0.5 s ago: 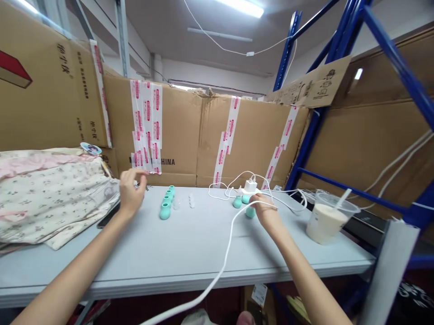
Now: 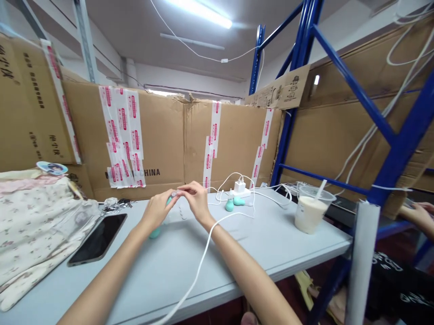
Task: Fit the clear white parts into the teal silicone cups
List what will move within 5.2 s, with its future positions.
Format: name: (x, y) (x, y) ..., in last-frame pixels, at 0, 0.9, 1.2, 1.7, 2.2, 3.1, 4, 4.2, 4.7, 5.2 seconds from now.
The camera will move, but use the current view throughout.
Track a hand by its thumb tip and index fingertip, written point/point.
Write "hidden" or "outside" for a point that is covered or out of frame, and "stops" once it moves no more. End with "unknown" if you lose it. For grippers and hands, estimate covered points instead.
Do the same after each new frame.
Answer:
clear plastic collar: hidden (180, 203) (174, 200) (175, 202) (176, 201) (181, 206) (178, 203) (173, 200) (152, 196) (155, 197)
left hand: (180, 196)/(178, 198) (185, 203)/(185, 195) (181, 199)/(177, 199) (179, 203)/(176, 203) (180, 202)/(176, 204) (174, 207)/(178, 207) (169, 203)/(173, 206) (165, 202)/(168, 202) (156, 195)/(153, 197) (159, 196)/(155, 200)
right hand: (181, 190)/(180, 189) (187, 195)/(187, 195) (185, 195)/(186, 193) (183, 199)/(182, 199) (183, 200)/(182, 194) (184, 200)/(186, 200) (184, 199)/(185, 199) (188, 196)/(188, 196) (174, 217)/(176, 216) (173, 215)/(175, 213)

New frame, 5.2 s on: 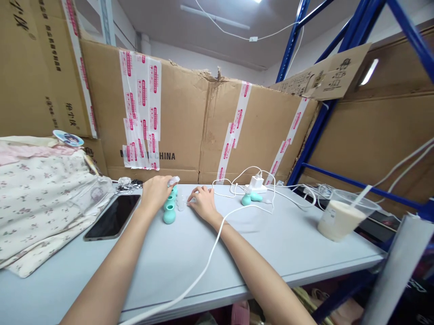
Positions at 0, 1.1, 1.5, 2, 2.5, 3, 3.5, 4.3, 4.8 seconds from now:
teal silicone cup: hidden (173, 187) (176, 187) (185, 194) (186, 197) (188, 198) (187, 194) (185, 195) (179, 190)
clear plastic collar: (172, 181) (177, 181) (179, 182) hidden hidden hidden (194, 192) hidden hidden
small white nozzle cap: hidden (199, 202) (203, 209) (203, 211) hidden hidden hidden hidden hidden
left hand: (176, 181)/(171, 185) (187, 182)/(183, 176) (186, 185)/(179, 177) (196, 194)/(192, 191) (195, 201)/(193, 199) (195, 200)/(192, 200) (195, 197)/(194, 192) (191, 195)/(190, 191) (187, 192)/(188, 189)
right hand: (188, 203)/(189, 201) (202, 204)/(200, 200) (204, 211)/(204, 207) (199, 191)/(196, 186) (195, 195)/(195, 194) (196, 197)/(197, 197) (197, 192)/(198, 193) (193, 196)/(194, 194) (207, 181)/(207, 183)

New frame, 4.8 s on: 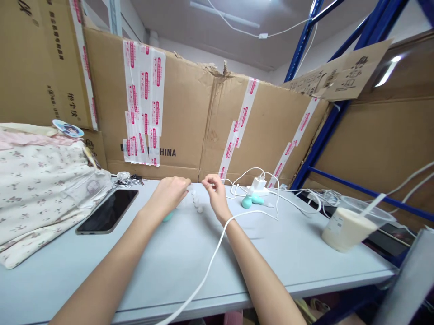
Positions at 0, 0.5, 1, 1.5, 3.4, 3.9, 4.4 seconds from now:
teal silicone cup: (177, 187) (171, 182) (170, 180) (173, 183) (154, 181) (157, 186) (159, 187)
teal silicone cup: (247, 202) (247, 202) (247, 202) (247, 202) (247, 202) (247, 202) (229, 199)
clear plastic collar: hidden (175, 179) (175, 177) (179, 180) (180, 213) stops
left hand: (185, 189)/(186, 186) (175, 181)/(176, 177) (175, 179)/(176, 175) (180, 183)/(182, 179) (160, 178)/(152, 178) (162, 183)/(157, 185) (164, 183)/(162, 184)
right hand: (206, 179)/(206, 181) (189, 200)/(190, 201) (192, 200)/(193, 202) (190, 192)/(190, 192) (178, 215)/(178, 208) (177, 213)/(177, 197) (248, 183)/(250, 177)

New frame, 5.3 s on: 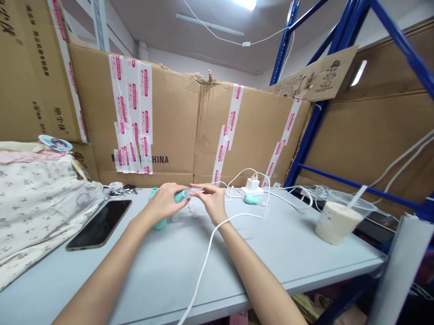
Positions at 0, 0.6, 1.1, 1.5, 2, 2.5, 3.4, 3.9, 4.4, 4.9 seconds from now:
teal silicone cup: (180, 197) (182, 197) (180, 195) (166, 190) (175, 194) (178, 202) (181, 202) (179, 199) (157, 185) (159, 186)
clear plastic collar: (189, 193) (184, 197) (185, 192) (169, 186) (179, 189) hidden hidden (182, 193) (162, 176) (164, 177)
small white nozzle cap: (195, 192) (204, 182) (194, 189) (196, 212) (195, 219) stops
left hand: (191, 197)/(190, 190) (194, 194)/(188, 193) (191, 191)/(191, 184) (179, 187)/(174, 185) (184, 192)/(182, 194) (189, 202)/(187, 206) (186, 202)/(184, 202) (186, 196)/(182, 193) (167, 179)/(165, 182) (168, 180)/(164, 183)
right hand: (190, 192)/(191, 186) (208, 180)/(200, 176) (197, 187)/(194, 180) (195, 213)/(195, 210) (195, 213)/(194, 206) (193, 198)/(186, 197) (189, 197)/(191, 198) (213, 181)/(211, 184) (183, 209)/(186, 210) (188, 208)/(189, 210)

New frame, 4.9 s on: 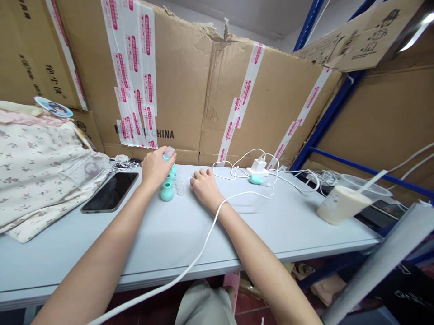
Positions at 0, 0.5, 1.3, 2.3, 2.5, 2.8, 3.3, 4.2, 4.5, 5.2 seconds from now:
teal silicone cup: (166, 158) (175, 163) (192, 173) (146, 154) (144, 165) (147, 171) (155, 176) stops
teal silicone cup: (256, 180) (256, 180) (256, 180) (256, 180) (256, 180) (256, 180) (256, 180) (233, 159) (180, 180) (183, 175)
clear plastic collar: (170, 152) (192, 168) (197, 158) (183, 187) (183, 196) stops
left hand: (174, 153)/(170, 157) (187, 169)/(186, 167) (201, 165)/(195, 178) (153, 146)/(148, 150) (154, 160)/(148, 163) (155, 169)/(149, 169) (162, 177)/(155, 172) (161, 152)/(157, 150) (189, 159)/(196, 170) (198, 175)/(194, 179)
right hand: (194, 183)/(195, 185) (195, 169)/(190, 165) (200, 163)/(197, 151) (188, 186)/(183, 181) (183, 201)/(181, 193) (183, 200)/(180, 189) (232, 163)/(232, 161) (233, 163)/(235, 156) (190, 182)/(179, 173) (202, 168)/(199, 165)

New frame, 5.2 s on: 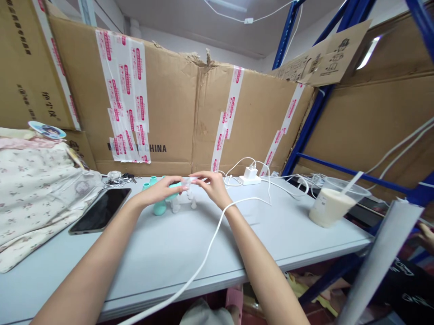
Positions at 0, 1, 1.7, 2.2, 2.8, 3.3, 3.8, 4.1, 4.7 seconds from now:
teal silicone cup: (174, 189) (186, 181) (180, 180) (170, 176) (160, 177) (167, 184) (161, 179) (152, 173) (157, 177)
left hand: (189, 188)/(185, 192) (199, 180)/(198, 173) (192, 181)/(185, 179) (183, 177)/(179, 173) (175, 177)/(172, 174) (176, 182)/(177, 179) (168, 177)/(169, 174) (163, 172)/(158, 168) (169, 178)/(165, 177)
right hand: (192, 180)/(190, 178) (200, 179)/(196, 174) (194, 178)/(191, 175) (184, 176)/(185, 175) (177, 174)/(176, 174) (181, 180)/(183, 178) (188, 173)/(189, 176) (184, 188)/(187, 188) (182, 198)/(182, 198)

